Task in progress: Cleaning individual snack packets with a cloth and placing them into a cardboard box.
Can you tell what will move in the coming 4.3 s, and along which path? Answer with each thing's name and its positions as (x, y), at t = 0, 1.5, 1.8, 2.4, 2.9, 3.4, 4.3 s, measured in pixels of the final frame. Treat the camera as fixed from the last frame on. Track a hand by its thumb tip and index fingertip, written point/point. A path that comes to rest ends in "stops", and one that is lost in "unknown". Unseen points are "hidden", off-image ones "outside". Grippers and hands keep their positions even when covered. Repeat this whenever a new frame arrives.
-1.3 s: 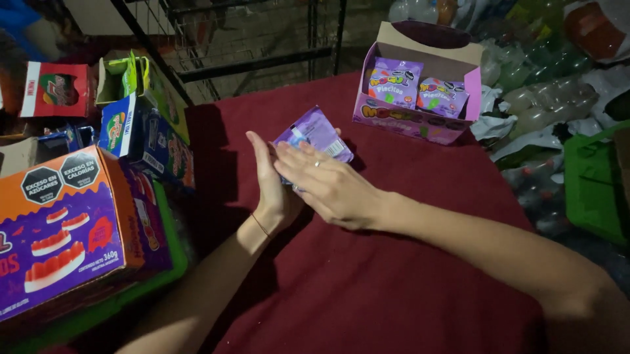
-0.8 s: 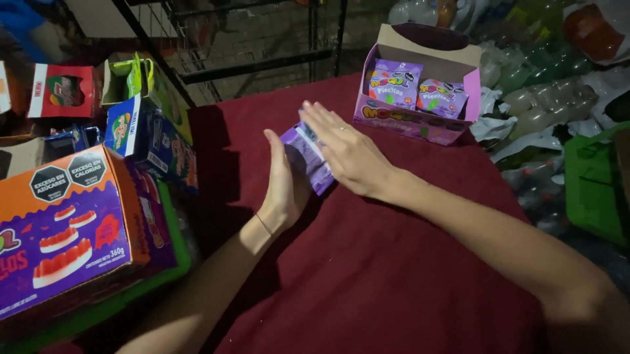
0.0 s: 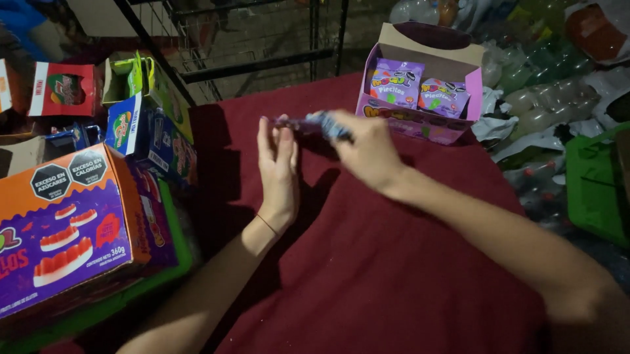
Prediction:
purple candy packet: (298, 124) (276, 134) (291, 128) (297, 129) (315, 124) (312, 145) (401, 85)
blue patterned cloth: (331, 126) (315, 139) (288, 167) (295, 163) (295, 141) (319, 114) (330, 147)
left hand: (290, 128)/(265, 115) (254, 133)/(273, 125) (254, 139)/(278, 129) (249, 127)/(291, 118) (261, 128)/(309, 115) (298, 146)/(307, 139) (299, 137)/(300, 123)
right hand: (329, 141)/(318, 119) (327, 152)/(299, 128) (304, 184)/(275, 163) (294, 213)/(280, 146) (298, 202)/(285, 132) (318, 138)/(311, 120) (413, 75)/(411, 51)

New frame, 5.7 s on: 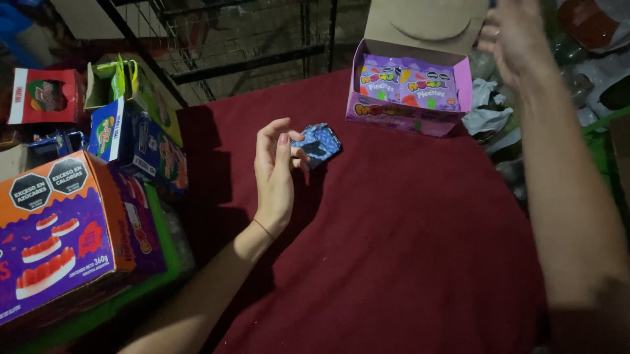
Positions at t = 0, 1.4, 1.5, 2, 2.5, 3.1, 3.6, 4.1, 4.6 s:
blue patterned cloth: (319, 144) (317, 145) (316, 145) (316, 145) (316, 145) (313, 147) (310, 158) (310, 155) (309, 152)
pink and purple candy box: (411, 90) (403, 81) (401, 78) (398, 71) (397, 71) (390, 68) stops
orange and purple Halloween candy box: (63, 236) (63, 236) (63, 236) (63, 236) (63, 236) (63, 236) (63, 236) (79, 228) (366, 122)
left hand: (285, 136)/(289, 123) (284, 137)/(291, 125) (286, 136)/(291, 125) (285, 137)/(292, 125) (285, 136)/(292, 125) (288, 140)/(302, 138) (287, 141)/(304, 138) (293, 140)/(308, 136) (275, 135)/(282, 124)
right hand: outside (438, 101)/(431, 102) (438, 97)/(433, 97) (427, 88)/(435, 82) (435, 90)/(433, 91) (302, 176)/(282, 114) (123, 308)/(95, 204) (161, 253)/(155, 256) (416, 168)/(433, 157)

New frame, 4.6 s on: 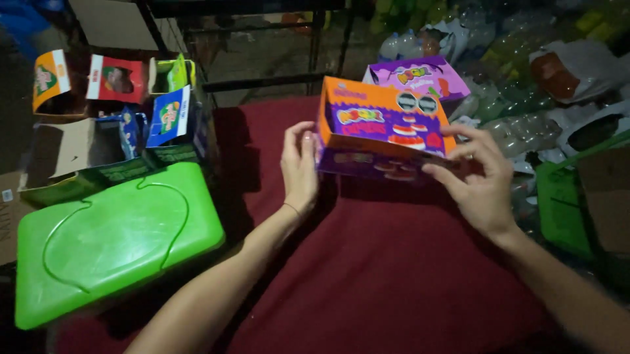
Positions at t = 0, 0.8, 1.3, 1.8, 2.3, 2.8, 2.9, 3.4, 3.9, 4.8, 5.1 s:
blue patterned cloth: (339, 149) (340, 143) (340, 143) (340, 143) (343, 143) (331, 139) (330, 139) (326, 152) (343, 180) stops
orange and purple Halloween candy box: (386, 130) (411, 157) (419, 154) (420, 159) stops
orange and purple candy packet: hidden hidden (435, 163) (435, 163) (426, 164) (414, 136) (420, 105) (373, 90) (386, 109) (314, 122) (300, 142)
left hand: (306, 135)/(311, 127) (359, 151)/(353, 129) (355, 151)/(363, 137) (359, 150)/(367, 142) (349, 173)/(352, 163) (351, 168)/(340, 144) (350, 169)/(340, 147) (322, 174)/(327, 174) (363, 179)/(347, 146) (300, 142)/(305, 128) (281, 150)/(275, 142)
right hand: (432, 166)/(446, 156) (422, 221)/(421, 187) (458, 150)/(486, 104) (420, 164)/(431, 116) (419, 167)/(409, 152) (427, 126)/(425, 130) (428, 101)/(422, 94) (372, 75)/(363, 71) (389, 96)/(363, 95) (395, 149)/(382, 138) (395, 167)/(380, 143)

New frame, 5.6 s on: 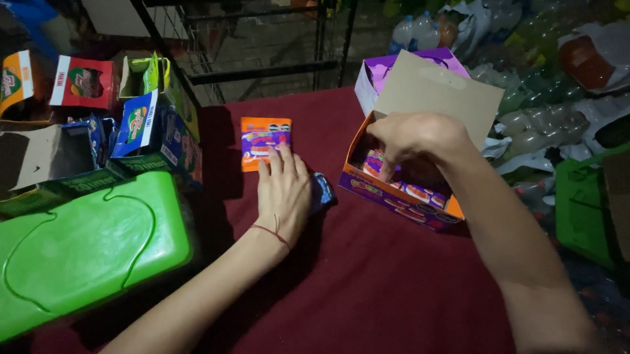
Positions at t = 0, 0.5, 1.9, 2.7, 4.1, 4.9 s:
orange and purple candy packet: (266, 143) (255, 134) stops
orange and purple candy packet: (382, 165) (384, 159) (299, 118) (313, 130) stops
orange and purple candy packet: hidden hidden (390, 168) (386, 174) (390, 176) (394, 121)
left hand: (297, 171)/(294, 155) (303, 171)/(290, 143) (285, 142)/(293, 115) (299, 166)/(304, 140) (307, 165)/(296, 147) (308, 160)/(298, 131)
right hand: (384, 190)/(387, 155) (393, 184)/(402, 158) (380, 108)/(374, 94) (373, 183)/(378, 158) (388, 189)/(378, 164) (409, 119)/(404, 114)

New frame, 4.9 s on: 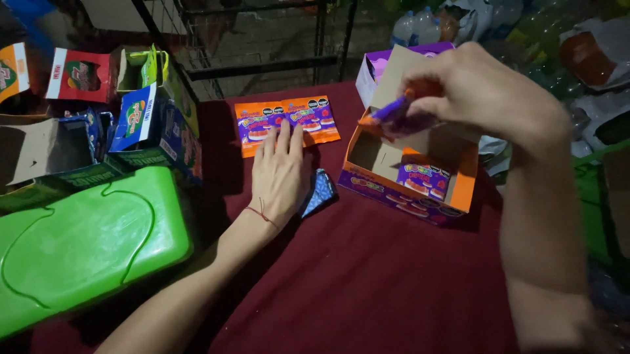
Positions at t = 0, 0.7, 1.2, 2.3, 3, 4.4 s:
orange and purple Halloween candy box: (409, 169) (409, 169) (409, 169) (409, 169) (409, 169) (427, 153)
orange and purple candy packet: (396, 114) (301, 115) (276, 139) (267, 138) (257, 142) (257, 142)
orange and purple candy packet: (425, 175) (425, 175) (414, 171) (413, 167) (336, 167) (304, 123)
left hand: (308, 155)/(297, 125) (290, 124)/(276, 114) (271, 140)/(261, 111) (303, 162)/(299, 145) (339, 171)/(334, 144) (306, 157)/(291, 147)
right hand: (411, 112)/(406, 107) (359, 115)/(353, 84) (418, 196)/(400, 159) (414, 168)/(417, 164) (350, 158)/(338, 148) (401, 175)/(398, 178)

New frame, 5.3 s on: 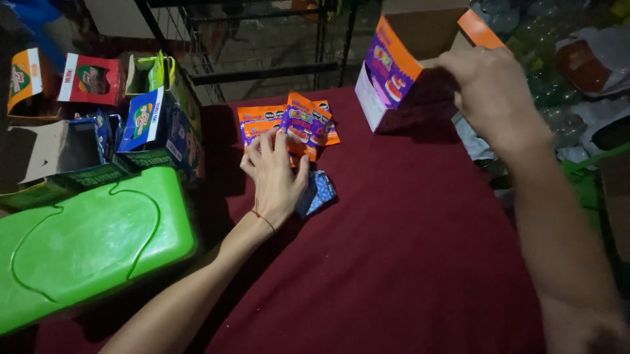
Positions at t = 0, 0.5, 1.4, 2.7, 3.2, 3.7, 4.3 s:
blue patterned cloth: (316, 193) (316, 193) (310, 198) (332, 157) (328, 138) (318, 154) (322, 145)
orange and purple candy packet: (306, 125) (307, 125) (298, 107) (324, 117) (291, 127) (295, 130) (291, 133)
left hand: (305, 158)/(296, 144) (306, 158)/(296, 144) (289, 148)/(288, 117) (310, 148)/(311, 139) (308, 142)/(310, 147) (288, 132)/(298, 143) (282, 133)/(299, 138)
right hand: (451, 87)/(426, 65) (433, 87)/(426, 72) (307, 219)/(305, 179) (325, 140)/(328, 143) (314, 170)/(313, 143) (334, 166)/(302, 155) (334, 162)/(305, 151)

